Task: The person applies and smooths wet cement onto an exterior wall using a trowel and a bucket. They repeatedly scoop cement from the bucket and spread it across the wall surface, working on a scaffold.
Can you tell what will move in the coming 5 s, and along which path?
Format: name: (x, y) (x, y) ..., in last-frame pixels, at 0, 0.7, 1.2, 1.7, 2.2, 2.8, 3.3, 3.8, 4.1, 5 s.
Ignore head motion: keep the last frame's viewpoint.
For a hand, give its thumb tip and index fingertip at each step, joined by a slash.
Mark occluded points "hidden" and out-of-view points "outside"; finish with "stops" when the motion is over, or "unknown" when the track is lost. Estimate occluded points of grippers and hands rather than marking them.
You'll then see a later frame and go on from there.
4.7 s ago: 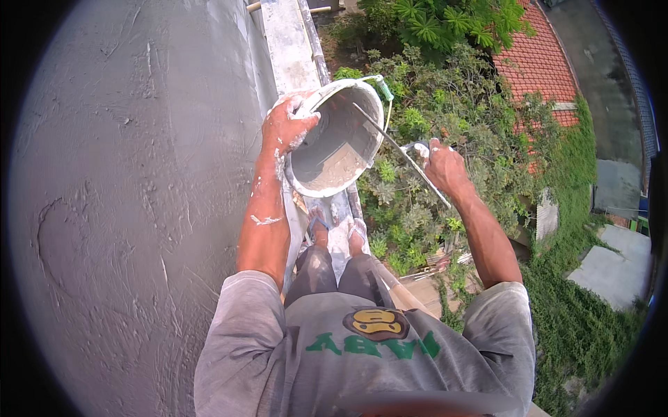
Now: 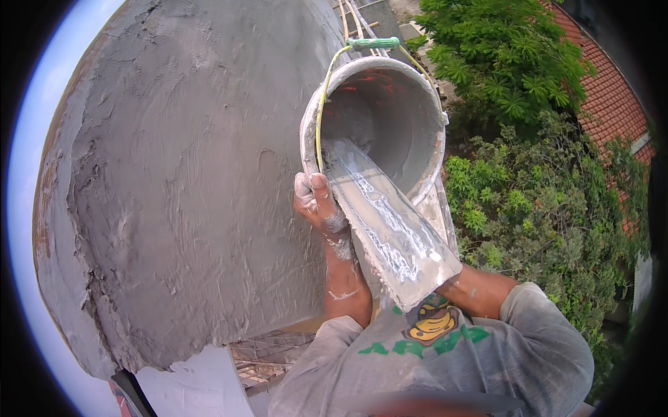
cement-stained plastic bucket: (373, 130) (374, 175) (407, 206) (416, 216) (431, 224) (419, 227) (419, 213) (434, 211) (427, 208) (411, 198)
rectangular plastering trowel: hidden hidden (237, 38) (193, 26) (220, 29) (198, 51) (205, 13) (300, 57) (384, 84) (431, 104)
left hand: (314, 175)/(325, 188) (327, 181)/(338, 186) (376, 202)/(375, 211) (389, 212)/(388, 218) (401, 220)/(400, 223) (391, 223)/(391, 228) (392, 219)/(393, 224) (410, 210)/(405, 213) (403, 201)/(400, 201) (395, 188)/(393, 191)

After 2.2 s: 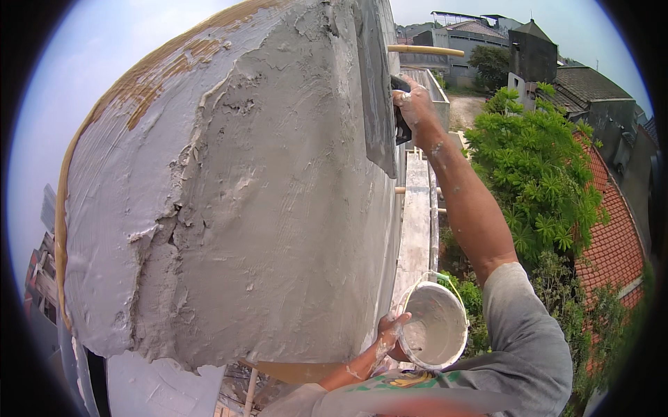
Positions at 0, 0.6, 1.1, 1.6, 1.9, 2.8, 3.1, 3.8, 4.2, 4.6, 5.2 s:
cement-stained plastic bucket: (431, 325) (420, 325) (426, 314) (437, 316) (434, 312) (424, 299) (419, 304) (414, 305) (429, 287) (416, 296) (423, 291)
rectangular plastering trowel: (378, 89) (355, 95) (361, 58) (422, 157) (451, 202) (466, 227) (460, 242) (467, 253) (488, 238) (480, 271) (452, 296)
left hand: (408, 314)/(405, 316) (399, 314)/(395, 318) (401, 311)/(399, 315) (418, 308)/(410, 309) (419, 300)/(412, 299) (417, 287)/(410, 288) (414, 291)/(406, 291) (400, 296)/(399, 289) (407, 276)/(406, 275) (397, 282)/(394, 283) (390, 280)/(391, 277)
right hand: (384, 95)/(386, 91) (369, 107)/(365, 97) (372, 57)/(373, 57) (433, 168)/(429, 154) (461, 209)/(462, 205) (475, 225)/(473, 226) (468, 241)/(469, 239) (477, 250)/(482, 245) (503, 237)/(505, 229) (498, 274)/(502, 265) (458, 281)/(463, 279)

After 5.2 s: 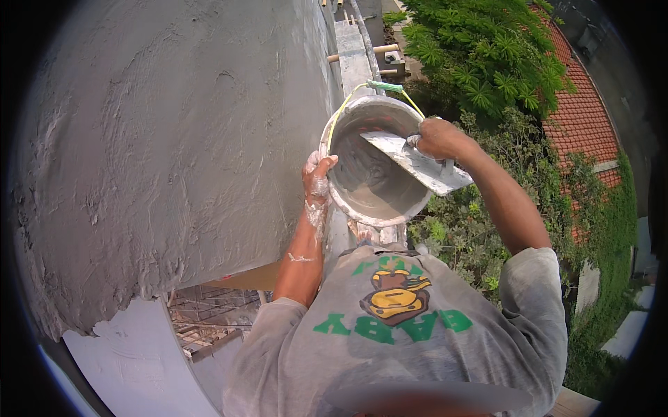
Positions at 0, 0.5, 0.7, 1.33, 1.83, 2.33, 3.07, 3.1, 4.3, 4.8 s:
cement-stained plastic bucket: (378, 163) (374, 159) (376, 164) (371, 162) (361, 167) (359, 163) (356, 164) (356, 164) (329, 89) (309, 138)
rectangular plastering trowel: (416, 163) (370, 193) (378, 204) (377, 186) (385, 160) (384, 189) (369, 197) (370, 197) (339, 157) (372, 137)
left hand: (332, 158)/(333, 153) (330, 151)/(328, 147) (330, 154)/(327, 149) (331, 146)/(322, 150) (336, 147)/(333, 141) (336, 150)/(331, 137) (342, 142)/(341, 119) (343, 142)/(342, 118) (262, 123)/(250, 134) (270, 136)/(271, 142)
right hand: (419, 142)/(426, 140) (361, 167)/(364, 163) (380, 193)/(380, 187) (387, 180)/(390, 169) (386, 149)/(389, 141) (393, 175)/(398, 171) (384, 196)/(387, 198) (383, 197)/(386, 200) (344, 166)/(341, 174) (383, 158)/(373, 166)

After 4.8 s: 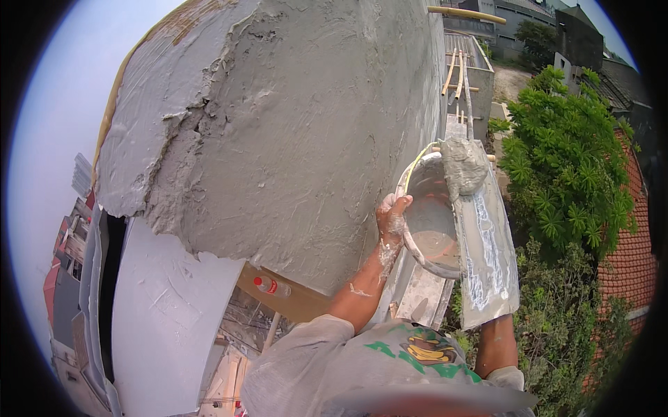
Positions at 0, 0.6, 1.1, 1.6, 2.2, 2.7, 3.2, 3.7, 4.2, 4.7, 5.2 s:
cement-stained plastic bucket: (435, 214) (438, 262) (433, 279) (432, 288) (435, 283) (430, 291) (431, 283) (432, 287) (431, 275) (427, 277) (433, 275)
rectangular plastering trowel: (480, 231) (404, 71) (389, 22) (327, 63) (383, 22) (346, 113) (377, 12) (318, 120) (272, 83) (329, 108) (347, 79)
left hand: (407, 198)/(405, 203) (410, 249)/(408, 251) (411, 268)/(407, 270) (413, 276)/(410, 278) (412, 274)/(409, 278) (409, 283)/(407, 285) (406, 279)/(405, 279) (411, 277)/(410, 279) (409, 268)/(408, 270) stops
right hand: (483, 250)/(472, 254) (420, 79)/(405, 85) (397, 26)/(408, 18) (357, 85)/(361, 68) (397, 26)/(400, 24) (379, 120)/(383, 105) (388, 9)/(383, 5) (355, 151)/(348, 132) (326, 105)/(355, 88) (355, 102)/(383, 86) (360, 80)/(363, 100)

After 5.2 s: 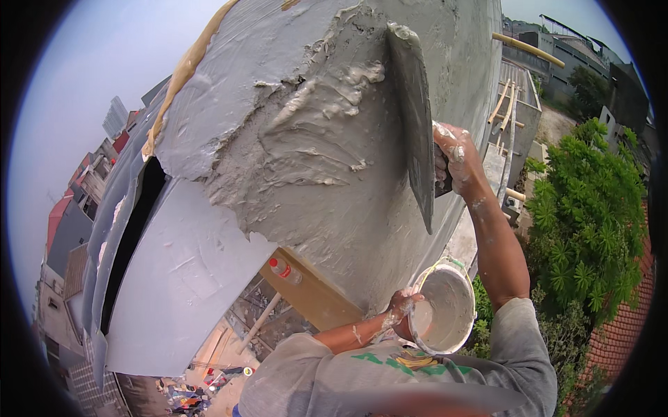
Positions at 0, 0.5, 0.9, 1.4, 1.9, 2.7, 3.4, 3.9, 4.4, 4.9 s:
rectangular plastering trowel: (414, 125) (355, 245) (408, 164) (363, 137) (452, 39) (387, 91) (440, 127) (394, 203) (437, 187) (438, 120)
right hand: (426, 131)/(424, 147) (392, 245)/(400, 229) (417, 207)/(418, 201) (398, 138)/(436, 118) (454, 59)/(473, 60) (404, 138)/(432, 140) (453, 147)/(462, 153) (432, 245)/(453, 239) (449, 264)/(448, 263) (468, 207)/(489, 195)

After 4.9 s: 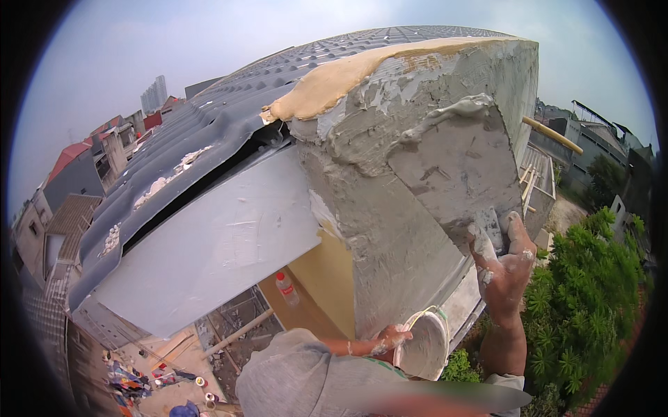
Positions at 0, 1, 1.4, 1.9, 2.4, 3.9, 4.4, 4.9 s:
cement-stained plastic bucket: (421, 345) (401, 353) (420, 352) (424, 351) (419, 352) (426, 346) (422, 344) (436, 334)
rectangular plastering trowel: (459, 172) (388, 186) (467, 139) (482, 204) (484, 195) (429, 359) (398, 381) (441, 352)
left hand: (412, 336)/(408, 337) (410, 341)/(408, 343) (405, 342)/(401, 343) (406, 341)/(403, 344) (400, 343)/(398, 344) (417, 331)/(422, 322) (422, 334)/(423, 329) (427, 318)/(430, 311)
right hand: (470, 234)/(486, 230) (407, 242)/(423, 229) (475, 153)/(486, 160) (491, 195)/(485, 204) (489, 185)/(488, 198) (437, 351)/(441, 350) (406, 371)/(409, 376) (450, 341)/(453, 350)

